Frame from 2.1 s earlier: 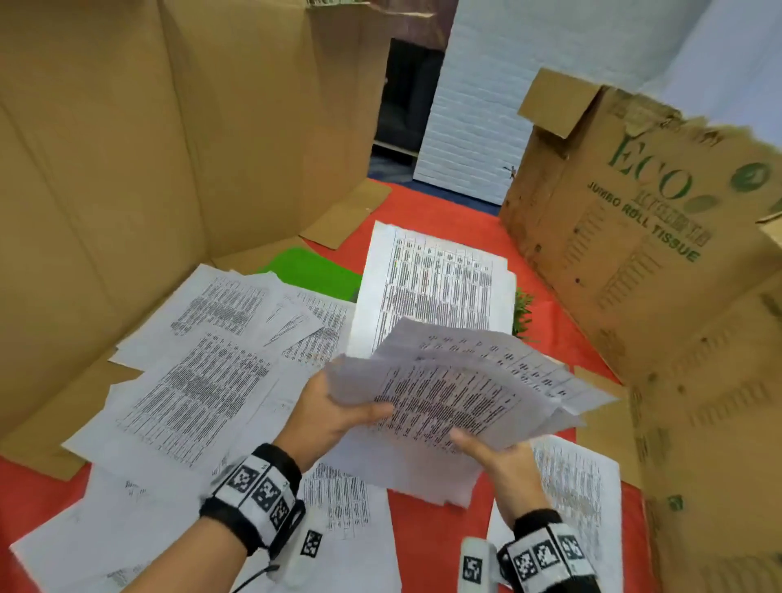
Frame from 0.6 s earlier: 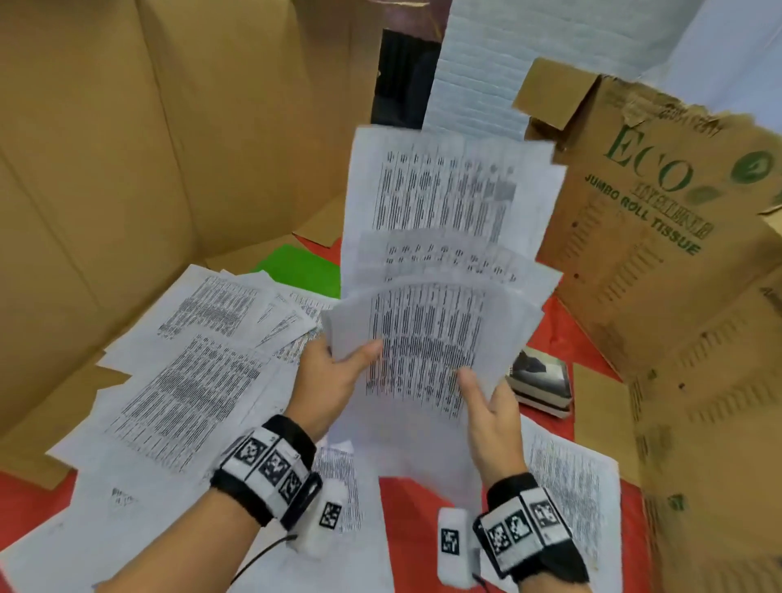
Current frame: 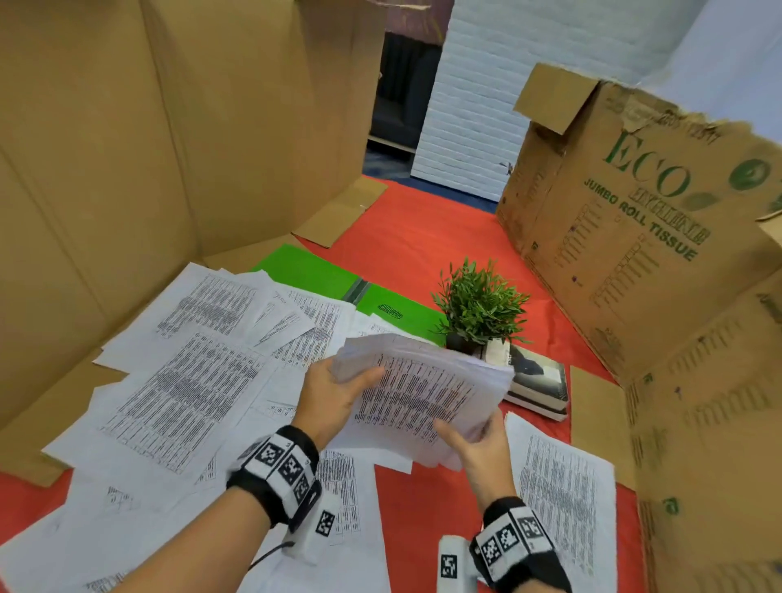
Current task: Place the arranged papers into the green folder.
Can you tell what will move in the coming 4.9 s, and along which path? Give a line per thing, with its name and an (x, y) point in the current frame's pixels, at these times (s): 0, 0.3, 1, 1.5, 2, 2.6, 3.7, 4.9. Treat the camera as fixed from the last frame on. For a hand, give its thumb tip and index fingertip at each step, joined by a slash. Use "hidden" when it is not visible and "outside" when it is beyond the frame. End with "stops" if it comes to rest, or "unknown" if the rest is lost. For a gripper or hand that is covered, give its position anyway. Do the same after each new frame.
stack of printed papers: (418, 396) (415, 368) (409, 419) (395, 416) (423, 408) (555, 511) (519, 479) (519, 479)
bunch of printed sheets: (220, 348) (220, 348) (220, 348) (220, 348) (220, 348) (220, 348) (220, 348) (299, 335)
left hand: (381, 371)/(378, 353) (355, 357)/(355, 341) (365, 410)/(351, 383) (362, 415)/(351, 385) (410, 353)/(399, 344) (507, 501)/(492, 485) (285, 423)/(266, 383) (211, 411)/(167, 380)
right hand: (434, 425)/(467, 398) (460, 424)/(470, 409) (446, 440)/(490, 411) (456, 432)/(479, 383) (486, 443)/(475, 444) (601, 560)/(609, 547) (416, 441)/(431, 435) (397, 363)/(407, 383)

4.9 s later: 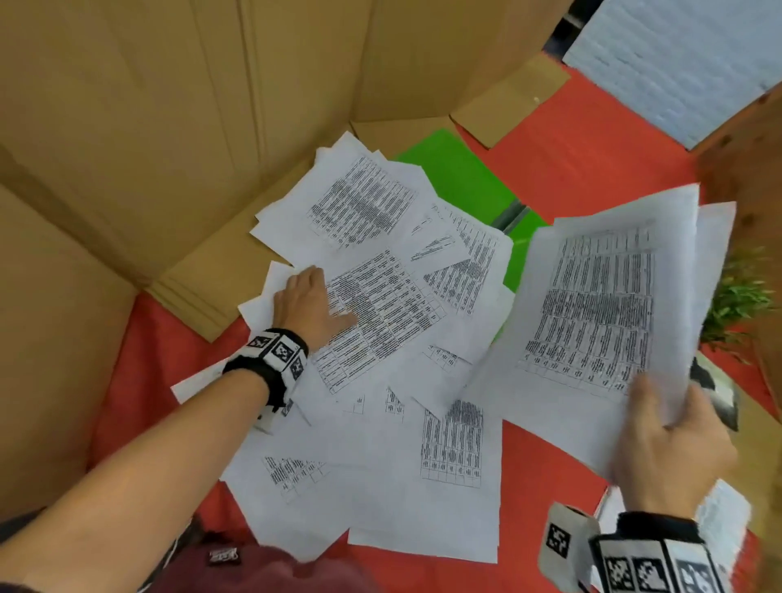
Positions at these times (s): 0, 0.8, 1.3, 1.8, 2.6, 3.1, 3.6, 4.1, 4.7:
bunch of printed sheets: (599, 324) (453, 374) (408, 421) (458, 426) (454, 312) (431, 306) (461, 314) (438, 308) (480, 389)
left hand: (359, 316)/(316, 266) (310, 357)/(264, 332) (357, 388)/(355, 388) (324, 376)/(317, 369) (336, 232)/(286, 185) (362, 290)/(367, 288) (338, 263)/(315, 257) (382, 270)/(385, 266) (408, 342)/(397, 357)
right hand: (651, 371)/(645, 395) (496, 404)/(497, 400) (435, 440)/(449, 433) (494, 452)/(489, 444) (507, 320)/(515, 304) (452, 301)/(481, 310) (501, 328)/(503, 334) (474, 318)/(481, 319) (540, 415)/(540, 410)

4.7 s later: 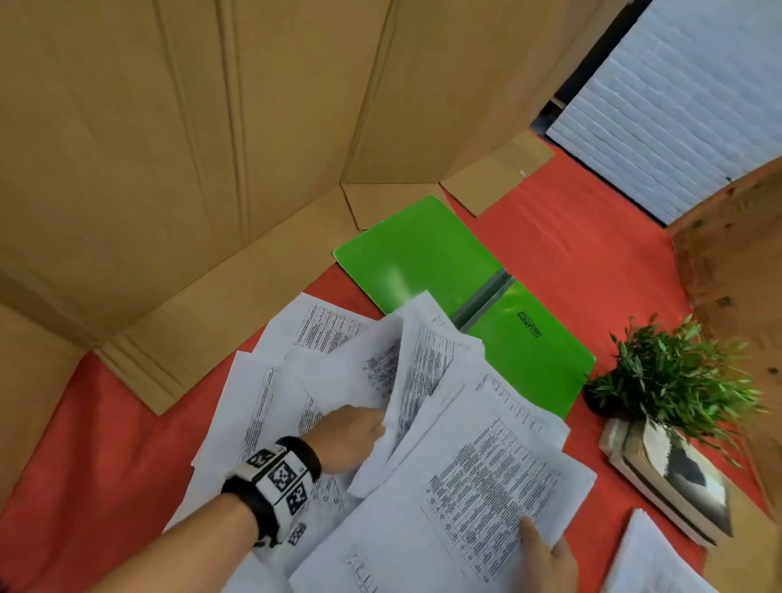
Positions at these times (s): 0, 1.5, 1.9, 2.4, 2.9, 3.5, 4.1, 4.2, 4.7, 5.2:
bunch of printed sheets: (458, 483) (777, 538) (609, 586) outside (646, 561) (578, 578) outside outside hidden hidden
bunch of printed sheets: (281, 403) (281, 403) (281, 403) (281, 403) (281, 403) (281, 403) (281, 403) (281, 403) (281, 403) (378, 437)
left hand: (382, 424)/(368, 442) (573, 502)/(565, 463) (607, 559)/(557, 460) (576, 541)/(568, 500) (561, 525)/(528, 450) (513, 533)/(471, 514) (630, 527)/(612, 478) (594, 552)/(579, 508) (419, 487)/(400, 446) (396, 528)/(374, 468)
right hand: (523, 516)/(523, 508) outside outside/(731, 592) outside outside outside outside outside outside (452, 533)/(474, 530)

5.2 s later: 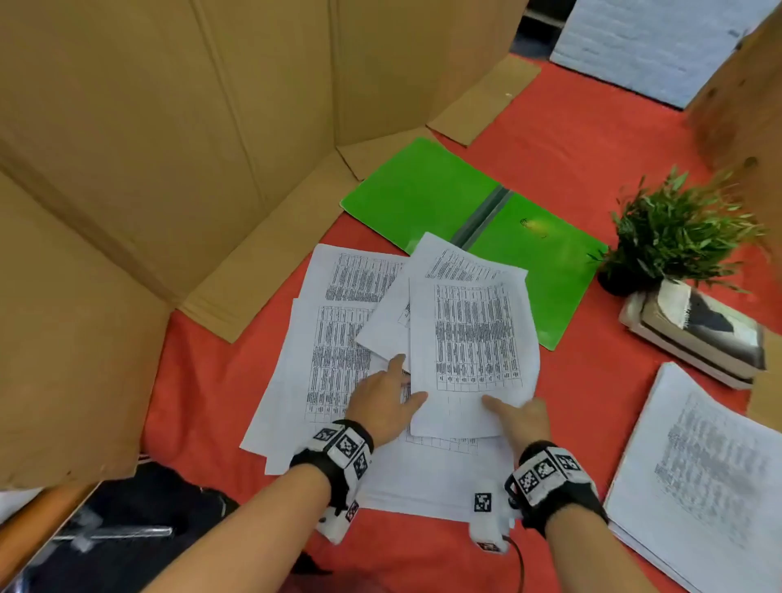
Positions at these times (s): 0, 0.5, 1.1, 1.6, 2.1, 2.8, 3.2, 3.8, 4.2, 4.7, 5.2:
bunch of printed sheets: (422, 367) (456, 390) (442, 412) (610, 241) (546, 310) (532, 289) (549, 311) (516, 352) (534, 355) (638, 484) hidden
left hand: (425, 391)/(403, 355) (366, 350)/(331, 320) (390, 364)/(365, 350) (460, 280)/(455, 240) (483, 289)/(434, 224) (482, 263)/(486, 242) (442, 265)/(433, 256) (474, 310)/(458, 271) (510, 314)/(486, 306) (658, 423)/(615, 396) (667, 442)/(632, 416)
right hand: (478, 396)/(505, 401) (534, 420)/(542, 428) (481, 418)/(490, 412) (587, 336)/(592, 321) (554, 336)/(562, 326) (545, 391)/(582, 379) (651, 367)/(647, 344) (601, 377)/(624, 360) (606, 372)/(637, 329) (721, 517)/(718, 509) (755, 503)/outside

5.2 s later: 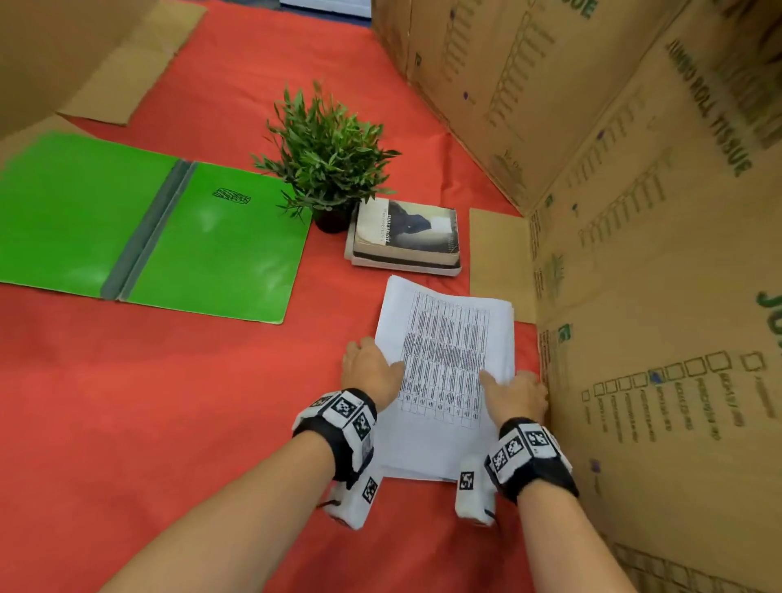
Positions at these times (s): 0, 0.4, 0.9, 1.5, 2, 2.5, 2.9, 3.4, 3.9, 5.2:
stack of printed papers: (440, 377) (452, 378) (373, 380) (94, 416) (86, 336) (92, 417) outside (89, 395) (76, 391) hidden
left hand: (400, 361)/(374, 349) (422, 365)/(400, 359) (341, 369)/(325, 336) (16, 399)/(2, 354) outside outside/(21, 363) outside (57, 407)/(42, 366) (20, 377)/(10, 335) unknown
right hand: (483, 372)/(517, 379) (481, 362)/(498, 371) (417, 374)/(420, 355) (191, 405)/(214, 361) (197, 442)/(262, 395) (215, 401)/(220, 375) (172, 368)/(151, 351) (199, 374)/(220, 315) (137, 352)/(171, 319) unknown

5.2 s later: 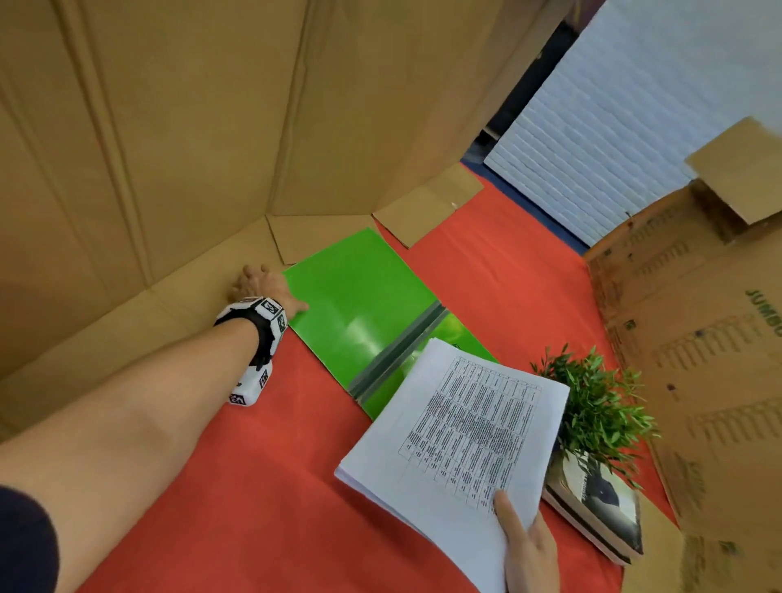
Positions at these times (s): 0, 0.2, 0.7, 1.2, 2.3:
green folder: (393, 345) hidden hidden hidden outside

